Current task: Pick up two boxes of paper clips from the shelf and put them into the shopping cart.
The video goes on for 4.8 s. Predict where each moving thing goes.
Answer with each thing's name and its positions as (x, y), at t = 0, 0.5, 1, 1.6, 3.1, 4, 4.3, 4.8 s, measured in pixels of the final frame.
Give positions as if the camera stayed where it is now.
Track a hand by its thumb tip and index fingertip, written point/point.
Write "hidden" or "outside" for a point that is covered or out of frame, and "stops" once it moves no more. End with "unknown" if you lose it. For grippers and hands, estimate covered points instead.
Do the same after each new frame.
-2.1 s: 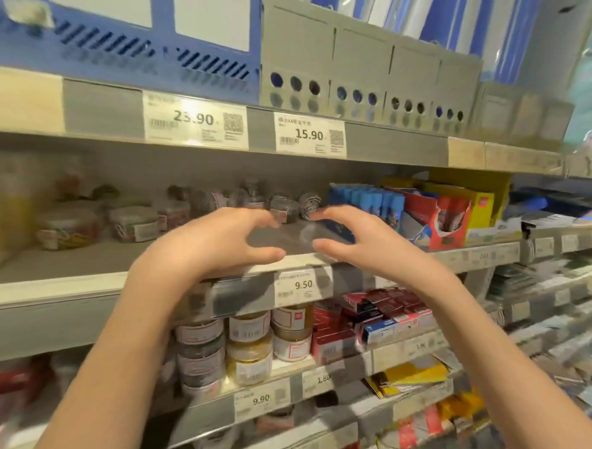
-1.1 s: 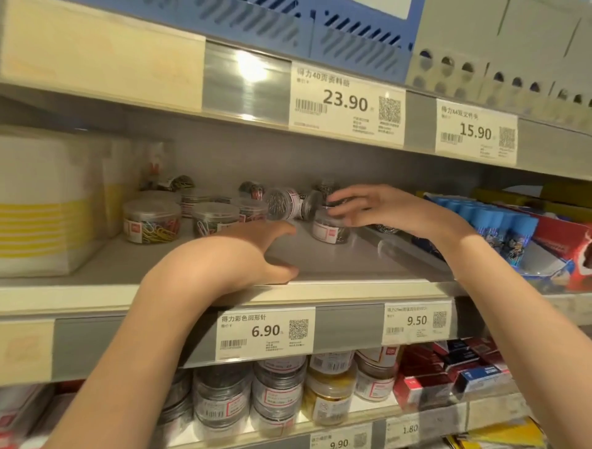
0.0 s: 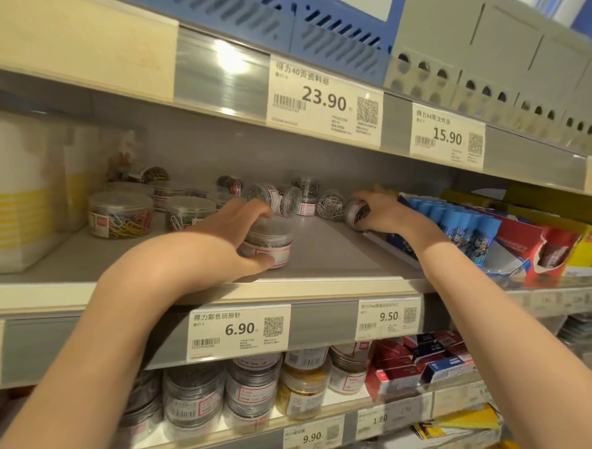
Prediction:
clear tub of silver paper clips: (268, 243) (264, 246) (262, 242) (256, 257) (263, 254) (242, 248) stops
clear tub of silver paper clips: (357, 214) (351, 215) (298, 209) (267, 210) (265, 210) (244, 204) stops
clear tub of silver paper clips: (330, 205) (330, 205) hidden hidden (310, 216) (305, 236) (307, 242) (310, 245)
left hand: (281, 258)/(281, 215) (290, 257)/(269, 227) (287, 252)/(267, 185) (282, 247)/(257, 191) (285, 241)/(289, 187) (267, 233)/(265, 185) (268, 234)/(266, 185) (275, 232)/(266, 184)
right hand: (356, 222)/(349, 193) (348, 231)/(339, 196) (295, 226)/(298, 199) (262, 237)/(264, 187) (315, 221)/(302, 190) (304, 243)/(285, 217) (310, 240)/(288, 218) (301, 210)/(294, 180)

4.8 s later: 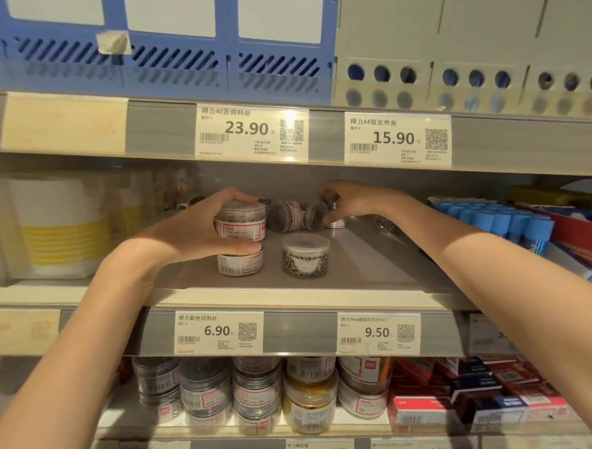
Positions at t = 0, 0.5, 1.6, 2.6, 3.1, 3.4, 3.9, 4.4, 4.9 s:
clear tub of silver paper clips: (240, 260) (239, 260) (241, 262) (240, 260) (235, 260) (248, 256) (464, 404) outside outside
clear tub of silver paper clips: (240, 222) (240, 221) (240, 223) (248, 226) (244, 227) (250, 237) (461, 374) outside outside
clear tub of silver paper clips: (305, 255) (305, 255) (305, 255) (306, 261) (298, 259) (323, 260) (571, 390) outside outside
clear tub of silver paper clips: (314, 216) (310, 214) (306, 227) (307, 228) (306, 235) (328, 244) outside outside outside
left hand: (264, 246)/(264, 202) (260, 246)/(264, 202) (261, 246)/(258, 206) (250, 266)/(265, 231) (258, 260)/(258, 216) (264, 266)/(255, 228) (512, 445)/(510, 332) outside outside
right hand: (322, 224)/(317, 194) (308, 229)/(305, 199) (298, 218)/(282, 212) (301, 265)/(286, 239) (300, 266)/(296, 229) (318, 263)/(317, 216) (570, 424)/(591, 350) outside outside

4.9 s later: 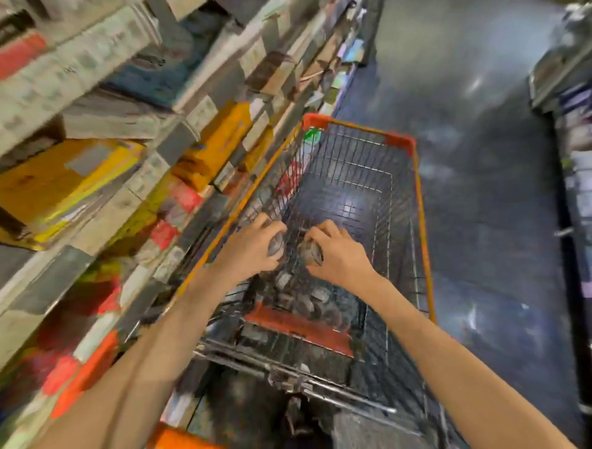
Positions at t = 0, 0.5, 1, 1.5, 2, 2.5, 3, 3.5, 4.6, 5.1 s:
clear tub of silver paper clips: (275, 250) (289, 294) (300, 297) (307, 298) hidden hidden hidden hidden hidden hidden
clear tub of silver paper clips: (275, 243) (290, 283) (300, 289) (311, 287) hidden hidden hidden hidden hidden hidden
clear tub of silver paper clips: (308, 254) (320, 290) (328, 297) (335, 298) hidden hidden hidden hidden hidden hidden
clear tub of silver paper clips: (315, 251) (323, 285) (332, 291) (347, 286) hidden hidden hidden hidden hidden hidden
left hand: (279, 252)/(283, 227) (295, 299)/(292, 275) (306, 304)/(303, 283) (313, 291)/(322, 277) (316, 274)/(321, 254) (290, 249)/(293, 225) (181, 275)/(170, 225) unknown
right hand: (307, 261)/(309, 232) (315, 295)/(320, 280) (317, 298)/(329, 286) (325, 296)/(336, 285) (329, 279)/(341, 263) (309, 257)/(316, 231) (200, 291)/(194, 233) unknown

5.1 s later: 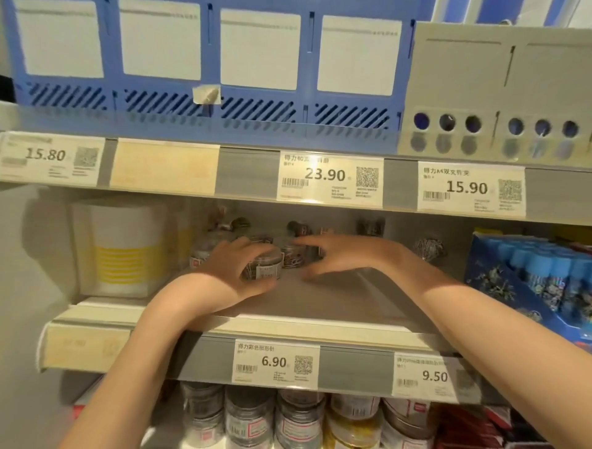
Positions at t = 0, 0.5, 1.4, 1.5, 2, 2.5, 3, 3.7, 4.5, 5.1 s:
clear tub of colored paper clips: (264, 264) (271, 277) (276, 288) (278, 288) (279, 290) (279, 292) (280, 292) (285, 291) (285, 292) (278, 290)
clear tub of colored paper clips: (292, 253) (300, 261) (268, 252) (268, 252) (265, 251) (267, 252) (266, 253) (269, 253) (268, 253) (264, 252)
clear tub of silver paper clips: (322, 243) (322, 243) (322, 243) (322, 243) (323, 247) (329, 258) (316, 282) (323, 285) stops
small clear tub of paper clips: (372, 247) (372, 247) (372, 247) (372, 247) (372, 247) (372, 247) (372, 247) (372, 247) (362, 250) (357, 255)
left hand: (281, 276)/(282, 243) (277, 275)/(280, 256) (283, 280)/(276, 230) (286, 278)/(276, 230) (290, 270)/(273, 231) (290, 271)/(276, 231) (292, 281)/(272, 234) (293, 286)/(273, 235) (294, 286)/(275, 234) (290, 278)/(273, 234)
right hand: (300, 272)/(290, 237) (293, 279)/(282, 246) (313, 249)/(304, 208) (324, 239)/(316, 204) (318, 257)/(315, 232) (323, 266)/(319, 236) (328, 296)/(304, 265) (385, 240)/(375, 236) (368, 253)/(357, 236) (353, 263)/(338, 240)

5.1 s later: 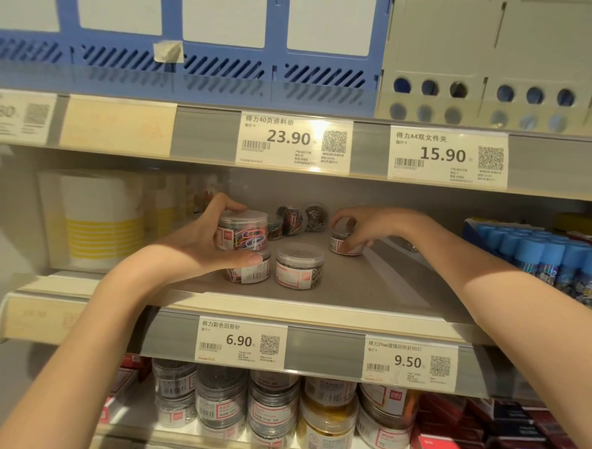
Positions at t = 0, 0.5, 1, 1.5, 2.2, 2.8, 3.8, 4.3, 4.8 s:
clear tub of colored paper clips: (247, 268) (248, 269) (249, 269) (247, 265) (247, 267) (252, 270) outside outside outside
clear tub of colored paper clips: (241, 231) (241, 233) (244, 233) (250, 232) (253, 233) (257, 243) outside outside outside
clear tub of silver paper clips: (299, 266) (299, 266) (299, 266) (299, 271) (299, 272) (296, 271) outside hidden hidden
small clear tub of paper clips: (345, 243) (309, 220) (302, 236) (304, 238) (302, 238) (307, 241) outside hidden hidden
left hand: (264, 258)/(251, 214) (264, 258)/(250, 213) (271, 262)/(253, 217) (264, 248)/(271, 212) (262, 275)/(277, 232) (265, 272)/(270, 224) outside outside outside
right hand: (340, 250)/(327, 227) (306, 229)/(286, 200) (300, 259)/(279, 228) (295, 275)/(277, 243) (290, 278)/(279, 244) (295, 272)/(290, 236) outside unknown

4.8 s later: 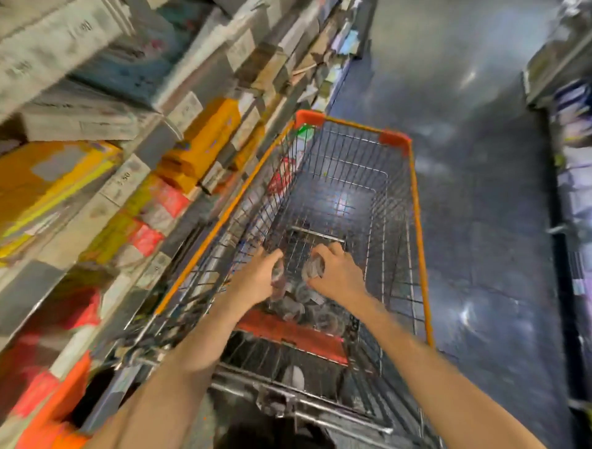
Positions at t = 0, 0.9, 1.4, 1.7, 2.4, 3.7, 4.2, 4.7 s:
clear tub of colored paper clips: (277, 276) (275, 306) (284, 303) hidden hidden hidden hidden hidden
clear tub of colored paper clips: (277, 267) (277, 298) hidden hidden hidden hidden hidden hidden
clear tub of silver paper clips: (310, 271) (313, 312) (306, 308) hidden hidden hidden hidden hidden
small clear tub of paper clips: (316, 266) (320, 307) hidden hidden hidden hidden hidden hidden
left hand: (267, 283)/(279, 251) (276, 320)/(277, 294) (280, 306)/(285, 287) (281, 292)/(283, 275) (147, 290)/(132, 240) unknown
right hand: (308, 273)/(315, 250) (314, 320)/(320, 301) (306, 303)/(312, 287) (295, 290)/(300, 274) (168, 284)/(147, 239) unknown

